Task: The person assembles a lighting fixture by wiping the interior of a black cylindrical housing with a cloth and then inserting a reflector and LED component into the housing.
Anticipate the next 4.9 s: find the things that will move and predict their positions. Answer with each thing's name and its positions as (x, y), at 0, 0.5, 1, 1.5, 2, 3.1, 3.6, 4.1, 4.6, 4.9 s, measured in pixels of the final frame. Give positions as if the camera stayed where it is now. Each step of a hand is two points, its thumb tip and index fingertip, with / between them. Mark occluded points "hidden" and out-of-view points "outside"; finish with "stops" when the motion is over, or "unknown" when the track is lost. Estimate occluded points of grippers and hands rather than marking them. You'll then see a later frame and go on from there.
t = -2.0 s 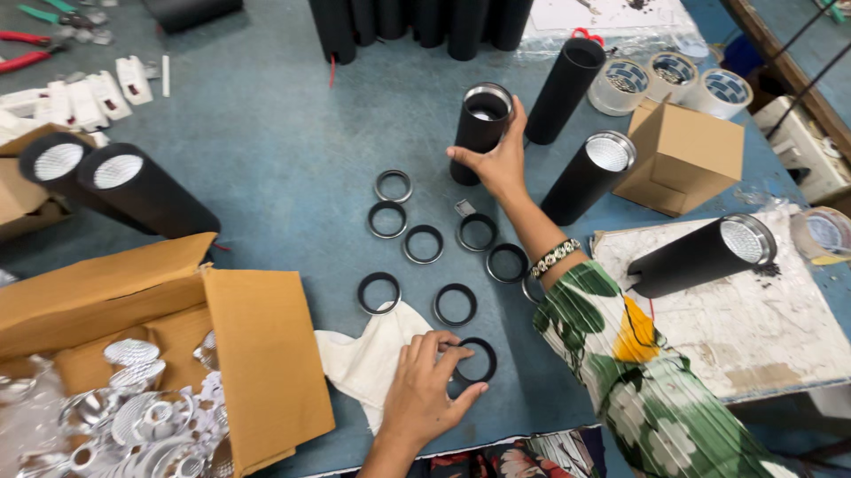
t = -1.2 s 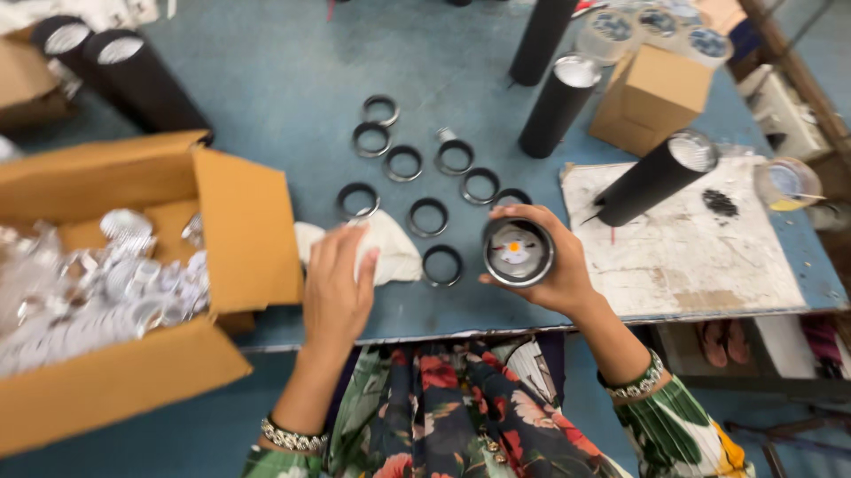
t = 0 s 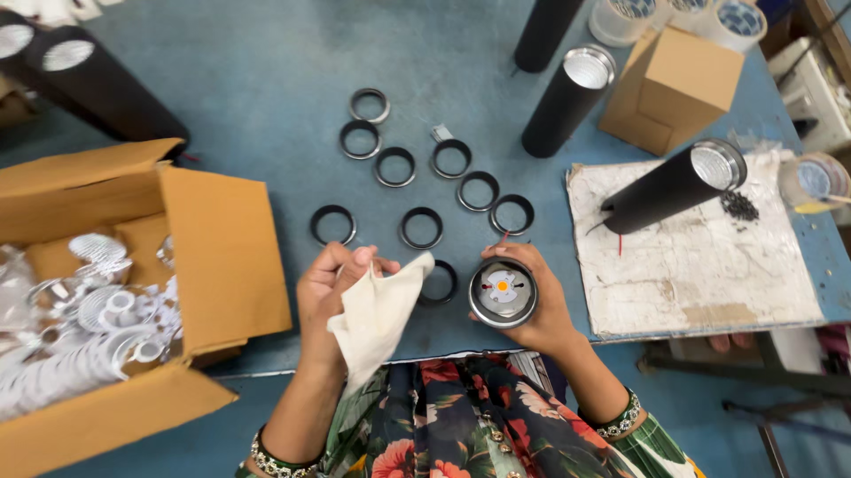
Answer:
black cylindrical light housing: (503, 289) (492, 286) (495, 282) (498, 273) (499, 275) (535, 256) (526, 290) (544, 259) (543, 286) (538, 286)
white cloth: (376, 313) (423, 288) (424, 292) (421, 285) (414, 288) (344, 242) stops
silver faceted reflector cone: (166, 251) (166, 251) (166, 251) (166, 251) (166, 251) (191, 241) (433, 271) (537, 267) (544, 307) (544, 312)
left hand: (371, 263)/(363, 277) (492, 355)/(478, 293) (499, 358)/(473, 300) (497, 334)/(478, 295) (457, 298)/(451, 297) (173, 240)/(168, 226) (451, 294)/(447, 232) (537, 295)/(532, 246) (537, 330)/(539, 273) (519, 301)/(531, 274)
right hand: (470, 318)/(497, 251) (469, 312)/(482, 247) (465, 322)/(486, 246) (468, 311)/(489, 242) (485, 305)/(483, 246) (505, 290)/(507, 240) (494, 318)/(520, 250) (520, 309)/(569, 232) (534, 321)/(572, 277) (532, 331)/(565, 299)

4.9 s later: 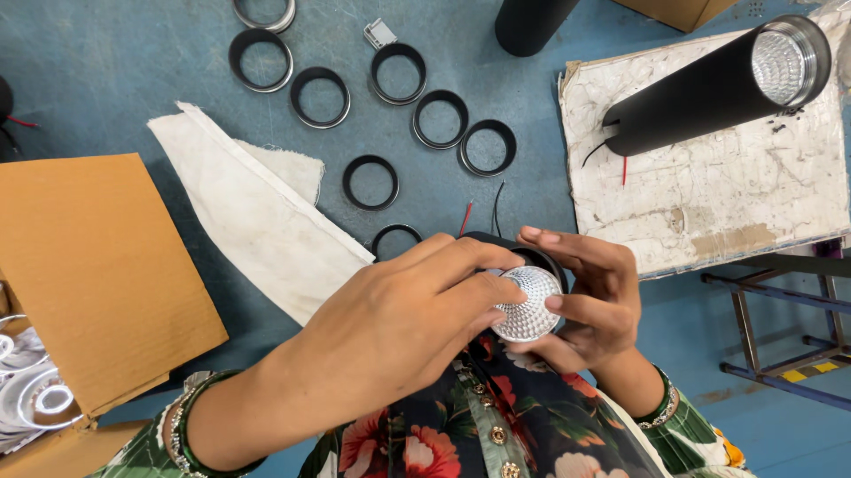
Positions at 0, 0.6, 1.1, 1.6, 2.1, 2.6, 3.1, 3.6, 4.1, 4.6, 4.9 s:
black cylindrical light housing: (519, 272) (525, 278) (512, 272) (517, 271) (527, 270) (518, 283) (513, 277) (515, 287) (506, 284) (508, 277) (517, 275)
silver faceted reflector cone: (525, 303) (537, 301) (539, 293) (527, 283) (532, 276) (527, 293) (531, 289) (529, 293) (522, 292) (521, 287) (532, 284)
left hand: (491, 328)/(510, 294) (522, 318)/(525, 283) (507, 343)/(521, 297) (498, 331)/(513, 290) (514, 334)/(531, 256) (501, 340)/(519, 282) (492, 335)/(504, 315) (503, 352)/(511, 300) (496, 341)/(503, 314) (492, 344)/(499, 297) (487, 341)/(502, 298)
right hand: (510, 333)/(555, 295) (522, 330)/(550, 281) (528, 332)/(559, 286) (523, 339)/(547, 287) (527, 328)/(557, 253) (519, 336)/(548, 290) (526, 333)/(544, 291) (524, 337)/(552, 313) (531, 333)/(546, 308) (540, 319)/(548, 307) (513, 355)/(561, 266)

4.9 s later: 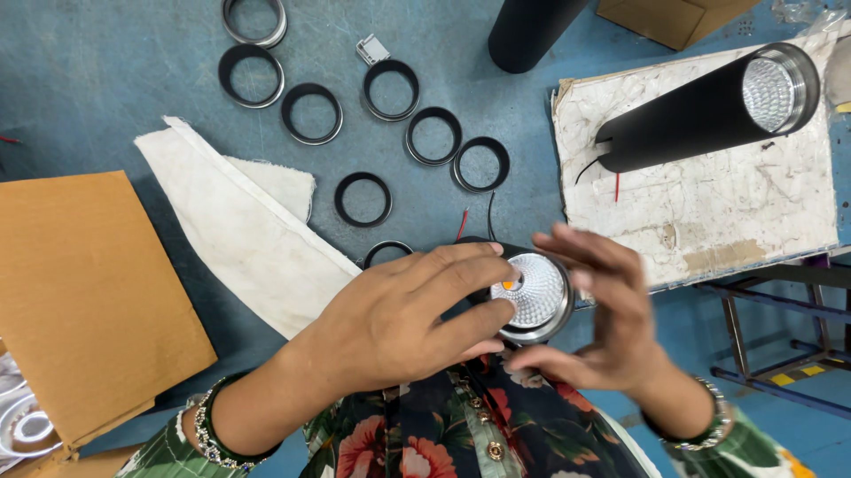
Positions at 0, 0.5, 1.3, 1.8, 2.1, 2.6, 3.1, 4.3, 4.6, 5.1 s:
black cylindrical light housing: (513, 284) (504, 321) (506, 293) (508, 290) (508, 294) (506, 292) (511, 288) (496, 283) (497, 285) (504, 304)
silver faceted reflector cone: (528, 291) (505, 334) (520, 304) (522, 300) (521, 305) (523, 307) (526, 301) (519, 300) (519, 302) (522, 312)
left hand: (483, 350)/(498, 308) (476, 365)/(498, 339) (476, 335)/(487, 317) (475, 333)/(494, 306) (471, 340)/(487, 316) (475, 339)/(485, 319) (484, 330)/(495, 305) (487, 340)/(482, 319) (488, 340)/(485, 308) (507, 316)/(500, 251)
right hand: (509, 363)/(558, 276) (492, 351)/(516, 266) (507, 361)/(569, 312) (496, 357)/(521, 341) (502, 358)/(535, 337) (505, 351)/(537, 339) (511, 353)/(542, 329) (521, 352)/(533, 328) (525, 361)/(525, 335) (514, 355)/(542, 332)

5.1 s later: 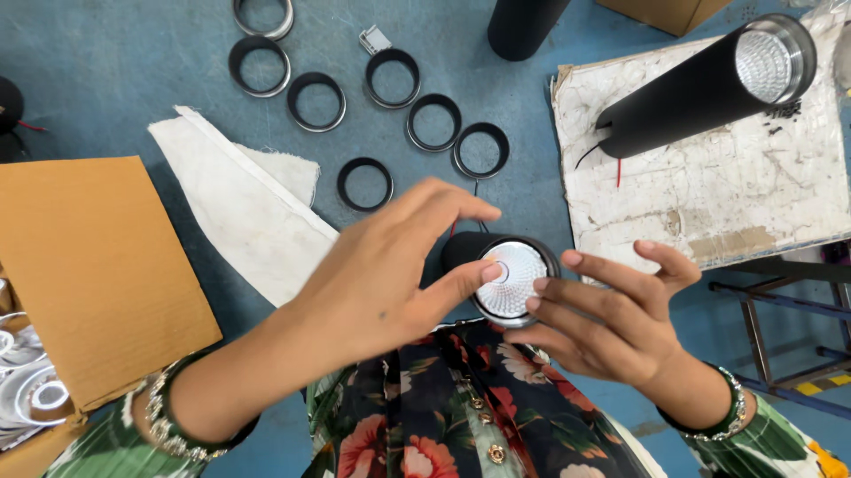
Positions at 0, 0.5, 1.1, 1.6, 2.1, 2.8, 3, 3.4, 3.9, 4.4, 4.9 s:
black cylindrical light housing: (496, 271) (496, 266) (493, 273) (507, 269) (504, 269) (504, 269) stops
black retaining ring: (387, 237) (387, 237) (387, 237) (387, 237) (387, 237) (391, 238) (384, 236) (531, 272) (536, 278) (547, 274) (520, 277)
left hand: (494, 274)/(488, 216) (497, 250)/(487, 231) (516, 255)/(502, 244) (455, 240)/(464, 216) (419, 266)/(406, 233) (401, 270)/(392, 212) (398, 272)/(382, 193) (523, 345)/(563, 221) (542, 348)/(551, 245) (552, 332)/(602, 286) (485, 314)/(509, 239)
right hand: (510, 327)/(536, 302) (526, 307)/(523, 306) (502, 326)/(507, 321) (516, 325)/(578, 273) (497, 331)/(532, 286) (487, 318)/(546, 293) (492, 323)/(551, 290) (478, 306)/(540, 229) (482, 333)/(534, 233) (487, 307)/(528, 233) (481, 310)/(529, 227)

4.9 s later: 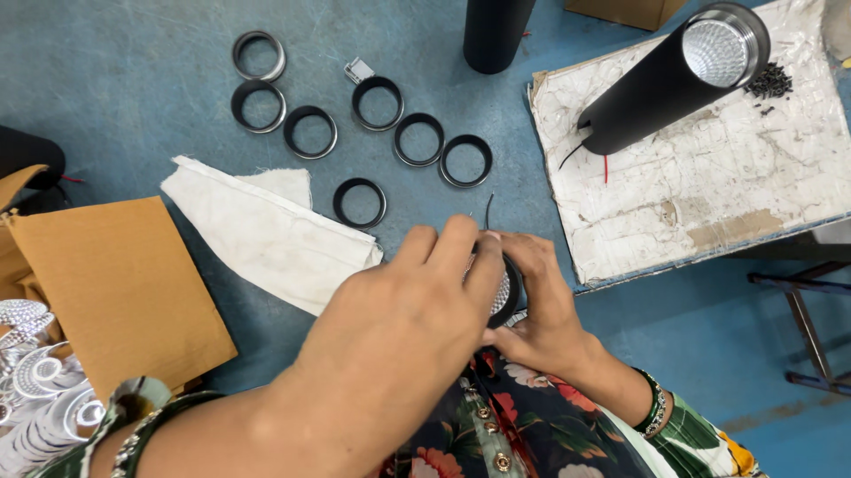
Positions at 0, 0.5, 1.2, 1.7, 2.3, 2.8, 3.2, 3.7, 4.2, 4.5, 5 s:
black cylindrical light housing: (489, 281) (460, 279) (451, 284) (448, 290) (444, 287) (448, 294) (451, 304) (458, 296) (445, 261) (412, 261) (416, 292)
silver faceted reflector cone: (497, 289) (467, 283) (455, 294) (445, 304) (435, 290) (439, 299) (438, 287) (437, 272) (436, 256) (383, 228) (382, 276)
black retaining ring: (479, 284) (439, 285) (415, 298) (405, 306) (411, 297) (411, 308) (405, 325) (406, 293) (407, 265) (361, 238) (353, 285)
left hand: (452, 322)/(467, 250) (460, 337)/(423, 263) (408, 355)/(439, 316) (411, 351)/(423, 277) (433, 345)/(397, 258) (409, 368)/(417, 260) (395, 329)/(412, 310) (415, 343)/(421, 329) (453, 307)/(394, 232) (409, 224)/(358, 192) (395, 271)/(367, 242)
right hand: (468, 321)/(500, 238) (450, 326)/(466, 235) (455, 323)/(451, 247) (449, 328)/(443, 245) (451, 325)/(443, 240) (454, 332)/(446, 247) (462, 336)/(441, 259) (470, 327)/(441, 257) (437, 301)/(458, 217) (406, 299)/(432, 219) (426, 338)/(434, 250)

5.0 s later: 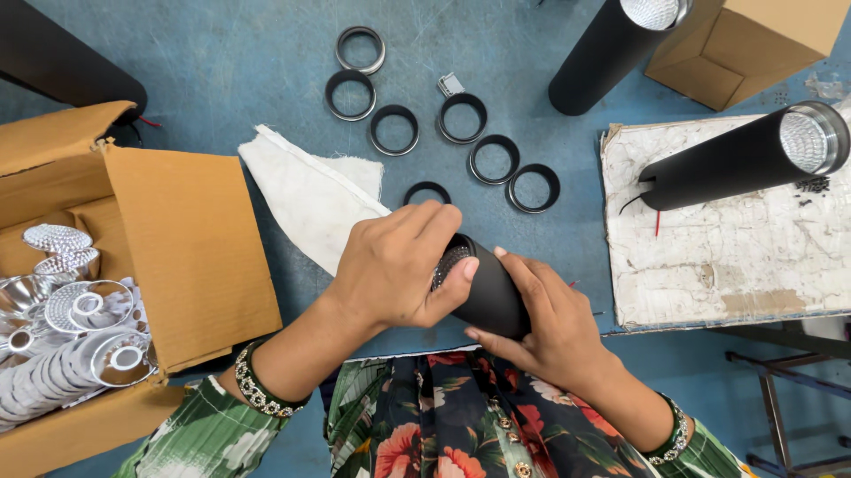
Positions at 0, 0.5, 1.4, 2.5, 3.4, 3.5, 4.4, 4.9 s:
black cylindrical light housing: (481, 287) (491, 297) (495, 296) (478, 309) (500, 282) (486, 286) (490, 283) (488, 290)
silver faceted reflector cone: (449, 266) (461, 282) hidden hidden (503, 284) (490, 288) stops
black retaining ring: (443, 266) (454, 282) (409, 261) (399, 271) (503, 284) (490, 289) (494, 286) (495, 293)
left hand: (474, 262)/(448, 230) (490, 295)/(460, 250) (416, 243)/(422, 240) (406, 247)/(413, 239) (491, 251)/(500, 231) (477, 259)/(482, 241) (481, 254)/(463, 252) (483, 262)/(464, 262)
right hand: (470, 335)/(504, 250) (486, 357)/(493, 256) (533, 357)/(532, 282) (538, 324)/(510, 311) (518, 300)/(526, 245) (519, 326)/(559, 249) (495, 320)/(515, 310) (499, 333)/(508, 320)

